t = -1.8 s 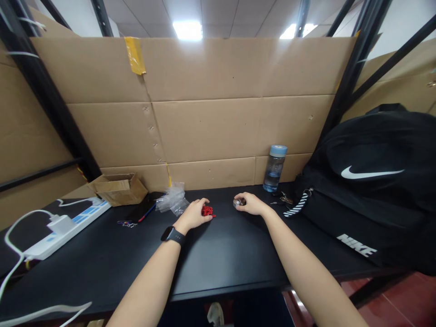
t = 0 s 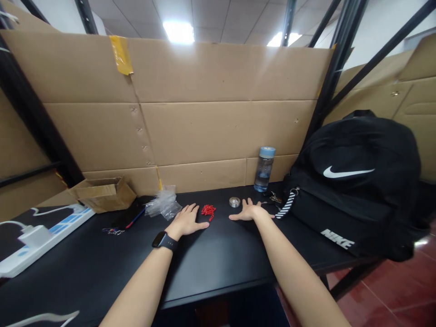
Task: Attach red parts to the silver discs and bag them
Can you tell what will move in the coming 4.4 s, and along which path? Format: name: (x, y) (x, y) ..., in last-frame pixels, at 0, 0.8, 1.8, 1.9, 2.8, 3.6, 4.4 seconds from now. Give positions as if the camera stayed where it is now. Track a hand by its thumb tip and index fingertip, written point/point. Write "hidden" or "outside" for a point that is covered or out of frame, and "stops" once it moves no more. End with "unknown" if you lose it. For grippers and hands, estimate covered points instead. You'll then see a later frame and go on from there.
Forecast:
silver disc: (234, 201) hidden (231, 196) (226, 192) (209, 199) (212, 202) (223, 227)
small red part: hidden hidden hidden hidden (206, 202) (210, 203) (224, 222)
left hand: (208, 224)/(198, 206) (208, 224)/(202, 219) (211, 210)/(212, 213) (209, 205)/(211, 208) (207, 200)/(209, 201) (208, 201)/(210, 201) (206, 215)/(209, 214)
right hand: (228, 219)/(243, 200) (230, 203)/(229, 192) (231, 198)/(230, 195) (227, 198)/(227, 192) (210, 208)/(212, 195) (214, 205)/(212, 207) (227, 219)/(225, 219)

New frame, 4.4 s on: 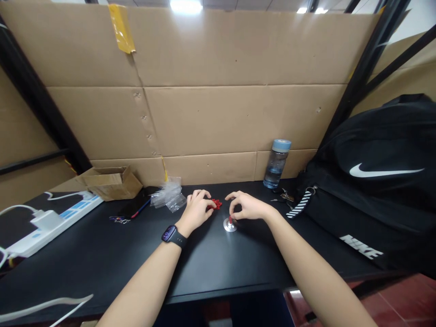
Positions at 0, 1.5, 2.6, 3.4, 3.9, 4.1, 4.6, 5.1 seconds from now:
silver disc: (230, 224) (230, 226) (230, 226) (230, 226) (229, 225) (229, 224) (230, 223) (219, 195)
silver disc: hidden (218, 194) (216, 196) (214, 219) (211, 230) (211, 230) (213, 230) (216, 195)
small red part: (231, 219) (231, 221) (231, 221) (230, 220) (230, 219) (231, 218) (232, 218) (223, 193)
small red part: hidden (213, 195) (215, 196) (215, 214) (211, 227) (211, 227) (212, 226) (212, 194)
small clear plastic bag: (176, 203) (176, 203) (176, 203) (182, 203) (185, 203) (187, 202) (190, 199) hidden
left hand: (211, 209)/(215, 209) (211, 195)/(212, 195) (213, 199)/(214, 198) (202, 213)/(204, 201) (189, 214)/(192, 209) unknown
right hand: (233, 216)/(232, 215) (218, 203)/(219, 191) (218, 198)/(219, 202) (216, 216)/(217, 217) (229, 224)/(226, 218) (232, 222)/(229, 222) (233, 221)/(232, 223) (224, 194)/(224, 197)

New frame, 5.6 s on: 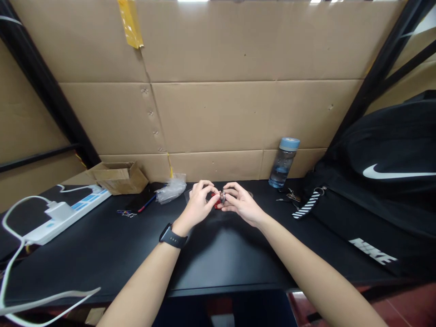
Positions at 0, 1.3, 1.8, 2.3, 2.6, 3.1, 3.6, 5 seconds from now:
silver disc: (223, 197) (227, 208) (226, 224) (217, 231) (213, 224) (206, 222) (205, 225) (202, 230)
silver disc: (221, 197) (225, 209) (225, 225) (216, 232) (212, 225) (205, 222) (205, 225) (201, 230)
small red part: hidden (231, 206) (229, 222) (220, 225) (216, 223) (209, 220) (209, 224) (206, 227)
small clear plastic bag: hidden (205, 221) (207, 225) (205, 223) (208, 227) (208, 227) (203, 227) (201, 231)
left hand: (218, 196)/(218, 197) (213, 246)/(214, 236) (216, 256)/(221, 240) (216, 258)/(222, 242) (213, 256)/(221, 245) (196, 247)/(203, 241) (195, 234)/(195, 238) (189, 233)/(188, 221)
right hand: (226, 195)/(224, 191) (229, 219)/(220, 203) (230, 236)/(227, 227) (225, 236)/(218, 229) (218, 226)/(213, 217) (211, 231)/(206, 218) (214, 226)/(214, 227) (211, 228)/(203, 214)

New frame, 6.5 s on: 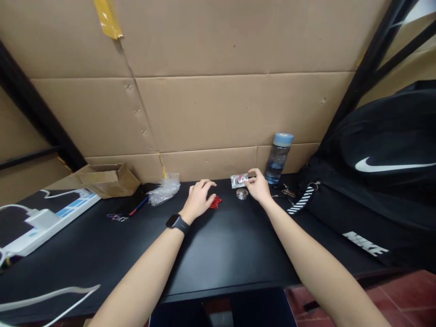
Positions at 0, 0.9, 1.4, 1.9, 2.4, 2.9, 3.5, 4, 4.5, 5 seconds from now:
silver disc: (240, 181) (214, 189) (205, 188) (197, 187) (189, 186) stops
silver disc: (240, 181) (213, 189) (205, 188) (196, 187) (189, 186) stops
silver disc: (242, 193) (242, 193) (241, 193) (241, 193) (240, 193) (241, 192) (221, 188) (217, 190) stops
small red part: (243, 179) hidden hidden hidden (192, 184) stops
small clear plastic bag: (240, 181) (211, 189) (196, 190) (187, 186) (182, 186) stops
left hand: (213, 194)/(215, 187) (211, 196)/(213, 185) (198, 196)/(199, 187) (197, 196)/(199, 189) (214, 207)/(214, 209) (215, 207)/(215, 211) (212, 189)/(214, 189) (214, 190)/(216, 188) stops
right hand: (245, 183)/(247, 175) (220, 193)/(223, 185) (232, 190)/(232, 181) (238, 191)/(235, 186) (241, 198)/(236, 189) (243, 198)/(239, 189) (222, 196)/(222, 181) (217, 199)/(221, 183) (217, 199)/(223, 184) (222, 189)/(220, 193)

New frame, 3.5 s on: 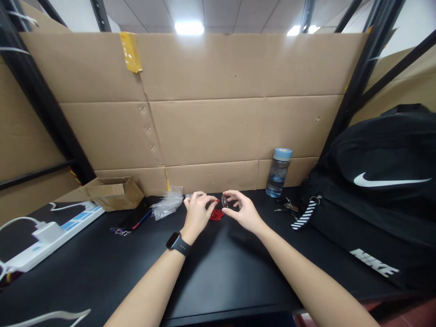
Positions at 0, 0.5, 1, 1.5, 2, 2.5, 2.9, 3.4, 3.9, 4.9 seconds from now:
silver disc: (224, 201) (220, 203) (220, 202) (221, 204) (223, 212) (233, 234) stops
silver disc: hidden hidden hidden hidden hidden hidden (244, 206) (244, 206) (241, 198) (221, 203)
small red part: (219, 201) (219, 202) (219, 204) (220, 205) (226, 211) (235, 229) stops
left hand: (215, 202)/(217, 202) (217, 203)/(219, 201) (218, 204)/(220, 204) (219, 204)/(220, 205) (226, 213)/(225, 208) (214, 221)/(217, 221) (216, 222)/(218, 219) (217, 223)/(217, 221) (217, 209)/(217, 212) (218, 204)/(219, 205)
right hand: (225, 209)/(225, 194) (220, 212)/(224, 196) (220, 213)/(226, 197) (225, 202)/(224, 206) (227, 205)/(227, 209) (235, 226)/(236, 228) (245, 211)/(242, 203) (245, 211)/(242, 202) (243, 206)/(240, 196) (221, 212)/(225, 199)

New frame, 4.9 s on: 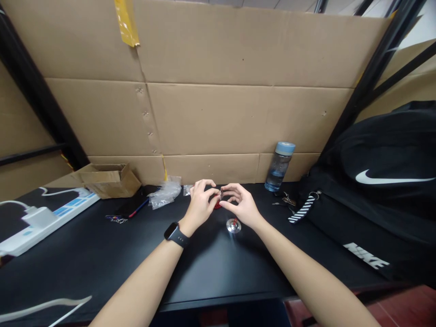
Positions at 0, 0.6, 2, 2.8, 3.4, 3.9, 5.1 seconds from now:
silver disc: (221, 194) (220, 194) (225, 201) (216, 194) (224, 214) (218, 227) (218, 227)
small red part: (219, 193) (218, 194) hidden (225, 195) (226, 209) (220, 222) (220, 222)
left hand: (217, 195)/(219, 196) (218, 194)/(219, 194) (223, 208)/(225, 195) (219, 203)/(220, 189) (206, 206)/(213, 198) (201, 211)/(206, 209) (164, 192)/(163, 194)
right hand: (221, 203)/(225, 190) (224, 198)/(222, 195) (229, 203)/(228, 205) (231, 197)/(232, 201) (227, 210)/(227, 212) (226, 225)/(220, 216) (232, 215)/(224, 206)

